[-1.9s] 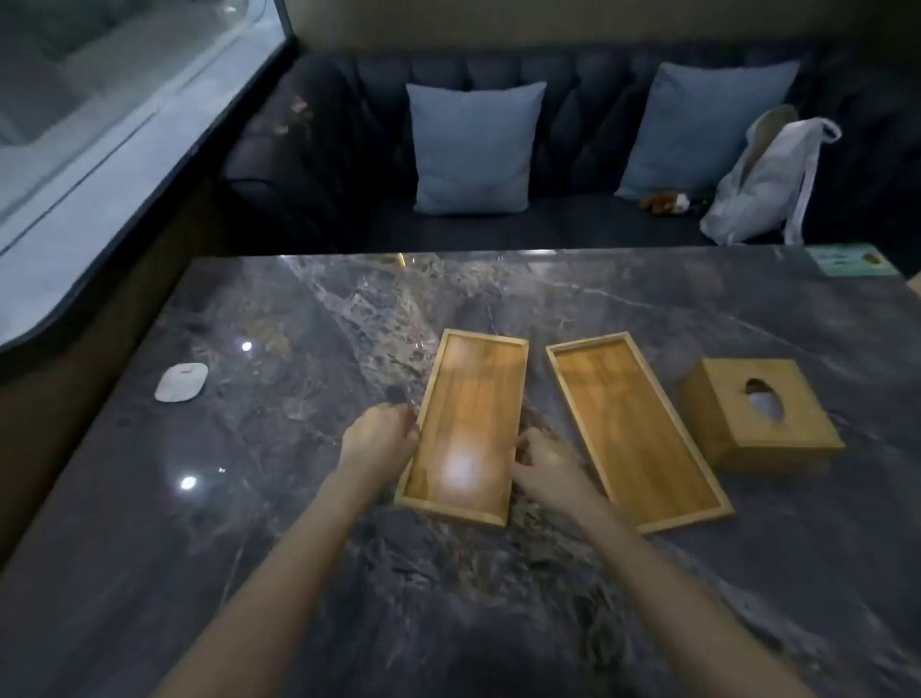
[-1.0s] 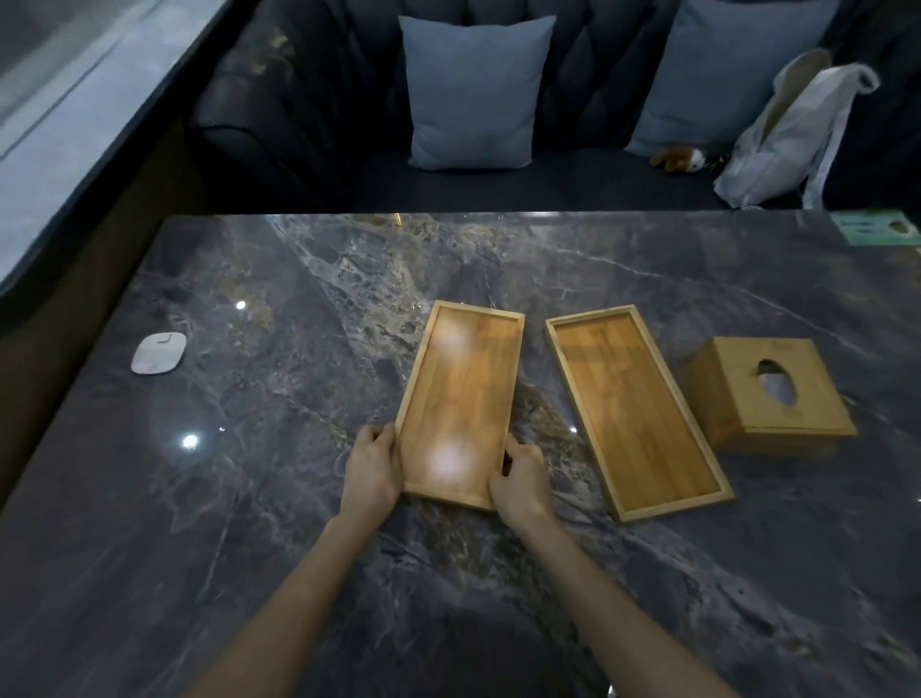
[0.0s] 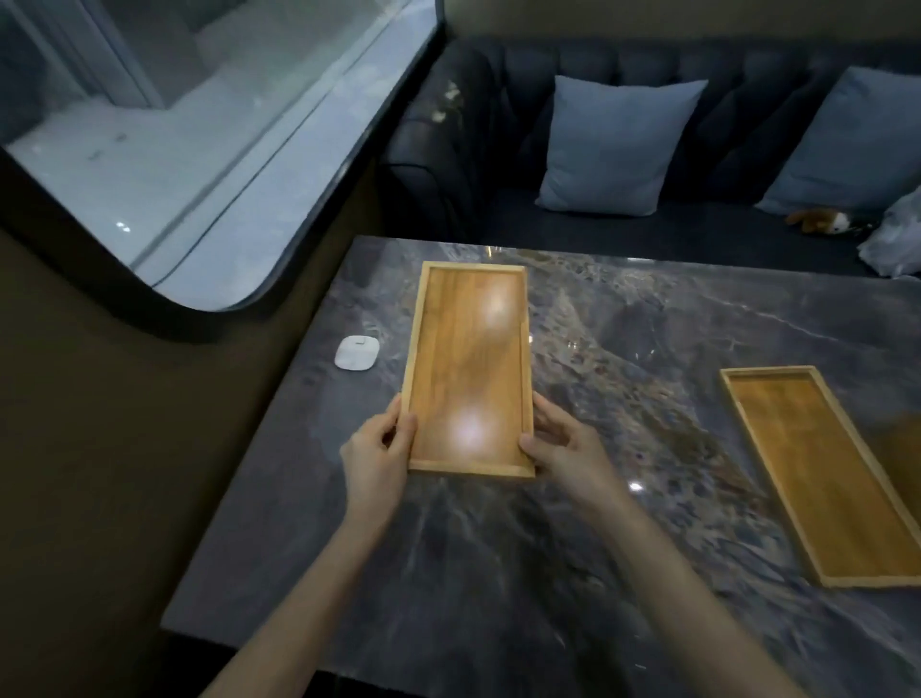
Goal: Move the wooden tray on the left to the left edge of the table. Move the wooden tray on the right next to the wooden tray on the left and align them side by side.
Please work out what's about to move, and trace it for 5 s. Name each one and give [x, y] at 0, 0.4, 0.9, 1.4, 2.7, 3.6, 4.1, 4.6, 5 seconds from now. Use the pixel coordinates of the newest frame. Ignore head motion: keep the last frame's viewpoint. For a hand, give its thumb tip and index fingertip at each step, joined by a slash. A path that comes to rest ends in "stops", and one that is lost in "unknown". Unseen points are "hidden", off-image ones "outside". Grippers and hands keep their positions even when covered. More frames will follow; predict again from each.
rectangular wooden tray: [469, 367] [342, 381] [327, 397] [323, 398] stops
rectangular wooden tray: [826, 474] [826, 474] [826, 474] [826, 474] [826, 474] [826, 474] [826, 474] [826, 474] [786, 468]
left hand: [408, 412]/[399, 393] [281, 427]/[274, 407] [269, 433]/[267, 422] [261, 434]/[261, 423] [249, 435]/[253, 414] [384, 390]/[371, 396] [676, 424]/[649, 423] [810, 504]/[776, 484] [799, 514]/[753, 479]
right hand: [521, 444]/[525, 388] [374, 444]/[394, 404] [354, 448]/[365, 416] [343, 449]/[353, 406] [335, 450]/[353, 409] [467, 444]/[471, 444] [807, 496]/[805, 493] outside outside/[915, 547]

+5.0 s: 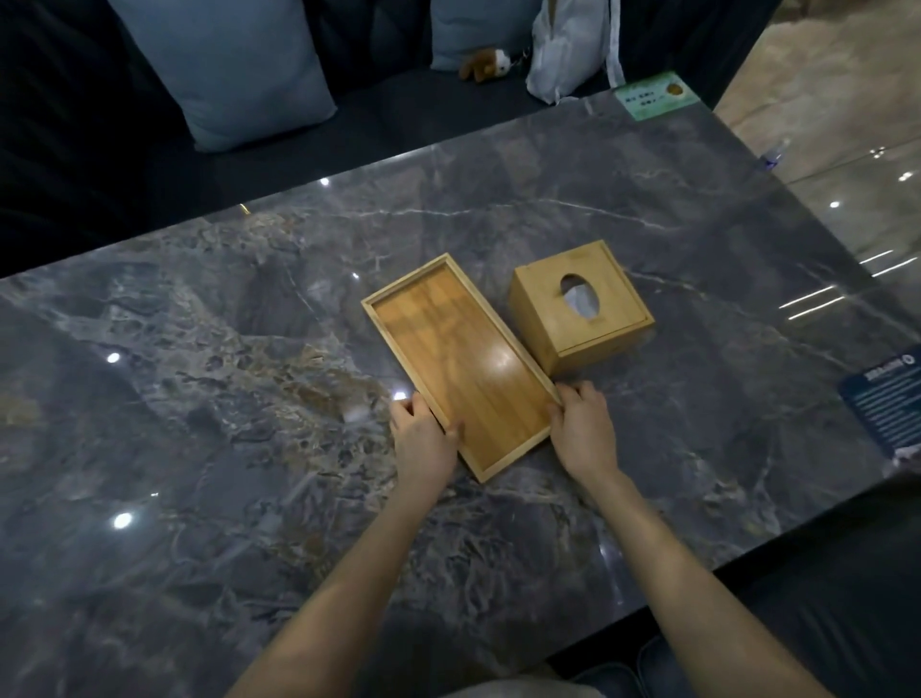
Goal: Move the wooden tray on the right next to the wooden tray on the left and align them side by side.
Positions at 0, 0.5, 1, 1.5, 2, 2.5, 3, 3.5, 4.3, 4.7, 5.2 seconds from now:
rectangular wooden tray: [462, 366] [457, 376] [307, 382] [72, 482] outside outside outside outside outside outside outside
left hand: [458, 419]/[422, 403] [437, 434]/[429, 407] [281, 452]/[277, 417] [8, 575]/outside outside outside outside outside outside outside outside
right hand: [556, 404]/[556, 391] [551, 410]/[543, 400] [411, 430]/[403, 408] [195, 540]/[197, 526] [98, 603]/[108, 582] [87, 595]/[86, 584] [65, 590]/[69, 574] [54, 598]/[54, 587] [62, 605]/[61, 579] [51, 616]/[49, 585] [45, 626]/[43, 599]

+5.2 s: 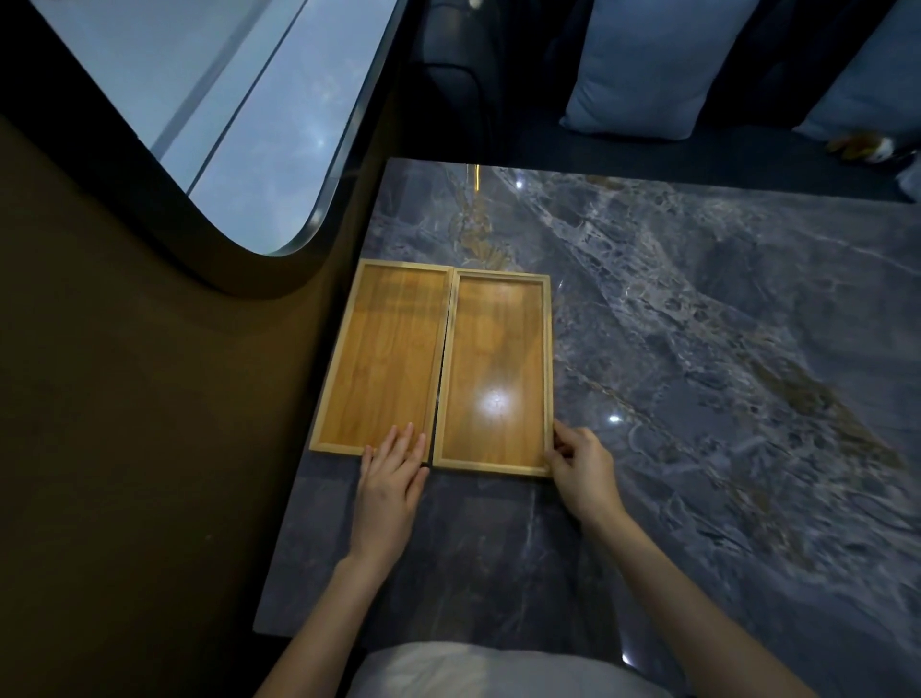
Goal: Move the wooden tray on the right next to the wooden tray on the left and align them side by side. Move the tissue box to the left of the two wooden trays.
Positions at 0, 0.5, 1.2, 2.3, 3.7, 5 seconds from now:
wooden tissue box: outside outside outside outside outside [828, 302]
left hand: [422, 467]/[417, 426] [419, 474]/[422, 438] [418, 494]/[432, 450] [557, 392]/[530, 396] outside [853, 304]/[830, 295]
right hand: [549, 444]/[538, 423] [547, 445]/[540, 420] [546, 446]/[539, 426] [670, 482]/[664, 489] outside outside

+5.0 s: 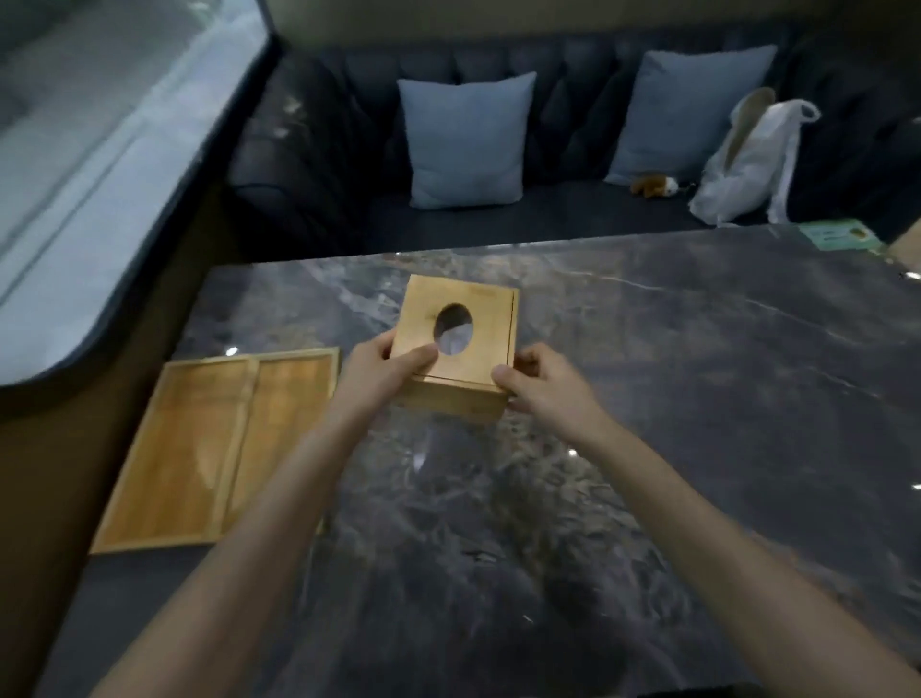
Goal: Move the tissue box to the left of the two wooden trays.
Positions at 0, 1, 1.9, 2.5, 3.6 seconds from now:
wooden tissue box: [455, 341] outside outside outside outside
left hand: [436, 344]/[432, 338] outside/[11, 630] [10, 659]/[28, 639] [9, 695]/[31, 678] outside/[21, 670]
right hand: [488, 365]/[498, 364] [51, 693]/[79, 666] [75, 674]/[99, 652] [98, 583]/[103, 563] [69, 576]/[83, 555]

